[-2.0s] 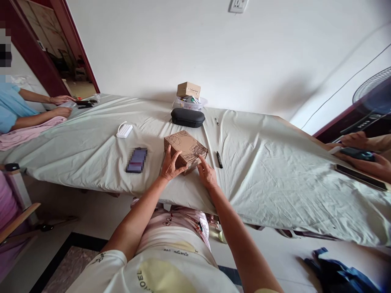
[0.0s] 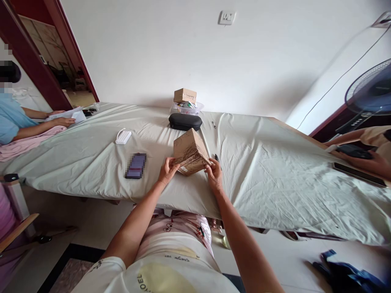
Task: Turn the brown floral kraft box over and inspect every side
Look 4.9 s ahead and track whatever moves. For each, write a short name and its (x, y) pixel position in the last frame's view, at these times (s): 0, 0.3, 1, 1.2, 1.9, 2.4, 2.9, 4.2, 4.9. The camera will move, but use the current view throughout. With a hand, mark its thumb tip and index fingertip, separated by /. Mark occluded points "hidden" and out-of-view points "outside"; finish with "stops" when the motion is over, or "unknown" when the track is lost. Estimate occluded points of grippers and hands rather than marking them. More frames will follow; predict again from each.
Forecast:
left hand: (179, 164)/(175, 161) (187, 176)/(183, 176) (167, 162)/(161, 154) (169, 163)/(167, 157) (174, 166)/(175, 163) (178, 168)/(178, 168) (181, 168)/(176, 158) (181, 170)/(176, 161) (178, 167)/(174, 154)
right hand: (205, 165)/(207, 160) (202, 166)/(208, 154) (199, 171)/(204, 158) (203, 170)/(205, 160) (202, 167)/(208, 157) (197, 170)/(196, 164) (195, 170)/(195, 170) (202, 167)/(204, 160) (200, 169)/(199, 169)

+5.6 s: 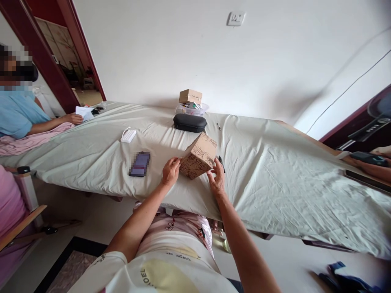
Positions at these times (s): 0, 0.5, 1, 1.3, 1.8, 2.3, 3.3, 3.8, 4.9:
brown floral kraft box: (199, 155) (190, 156) (195, 155) (195, 152) (197, 156) (195, 155) (202, 156) (203, 158) (198, 158)
left hand: (178, 164)/(182, 159) (178, 164)/(176, 161) (182, 165)/(178, 156) (186, 170)/(184, 166) (179, 167)/(182, 166) (181, 166)/(176, 155) (187, 176)/(187, 158) (185, 177)/(184, 157) (182, 167)/(180, 162)
right hand: (207, 170)/(213, 158) (199, 173)/(200, 172) (210, 167)/(209, 160) (209, 167)/(207, 162) (203, 170)/(212, 157) (201, 172)/(203, 160) (211, 167)/(215, 157) (215, 166)/(229, 157) (215, 166)/(224, 158)

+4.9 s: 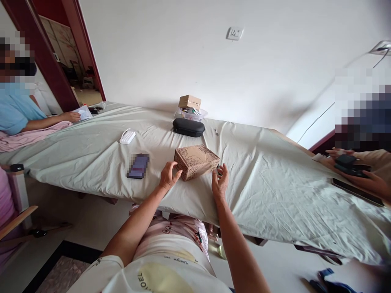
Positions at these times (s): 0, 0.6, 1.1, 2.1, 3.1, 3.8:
left hand: (181, 170)/(178, 165) (177, 165)/(170, 159) (181, 169)/(177, 158) (183, 170)/(178, 159) (183, 172)/(173, 158) (174, 167)/(172, 161)
right hand: (213, 170)/(221, 163) (215, 171)/(212, 170) (200, 178)/(200, 169) (188, 183)/(187, 171) unknown

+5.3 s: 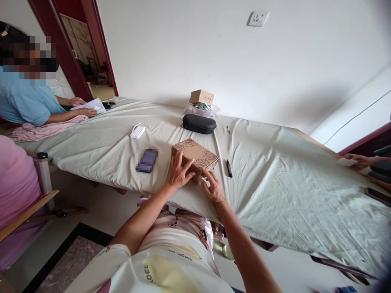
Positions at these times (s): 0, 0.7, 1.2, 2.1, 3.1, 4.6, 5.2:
brown floral kraft box: (194, 159) (202, 160) (200, 155) (206, 155) (206, 155) (206, 156) (200, 161)
left hand: (194, 172)/(191, 159) (191, 172)/(190, 158) (188, 166)/(187, 157) (199, 169)/(205, 161) (206, 173)/(199, 157) (185, 166)/(184, 159) (181, 162)/(177, 154)
right hand: (202, 179)/(200, 168) (218, 171)/(219, 165) (216, 171)/(217, 169) (214, 173)/(218, 168) (209, 177)/(207, 167) (220, 173)/(226, 167) (212, 174)/(210, 177)

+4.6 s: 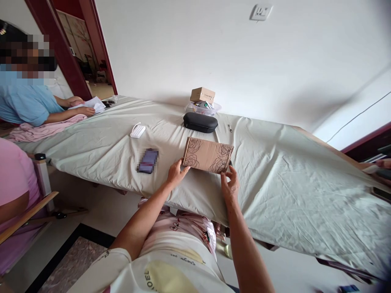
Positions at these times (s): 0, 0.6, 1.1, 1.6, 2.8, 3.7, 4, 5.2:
brown floral kraft box: (208, 155) (202, 161) (197, 158) (202, 161) (205, 163) (205, 157) (206, 157) (203, 156)
left hand: (187, 167)/(185, 159) (183, 162)/(178, 154) (200, 180)/(196, 161) (189, 167)/(191, 160) (190, 171)/(191, 160) (188, 169)/(183, 157) (186, 164)/(182, 159) (179, 162)/(178, 165)
right hand: (222, 173)/(228, 167) (215, 175)/(212, 177) (218, 172)/(227, 162) (219, 177)/(219, 167) unknown

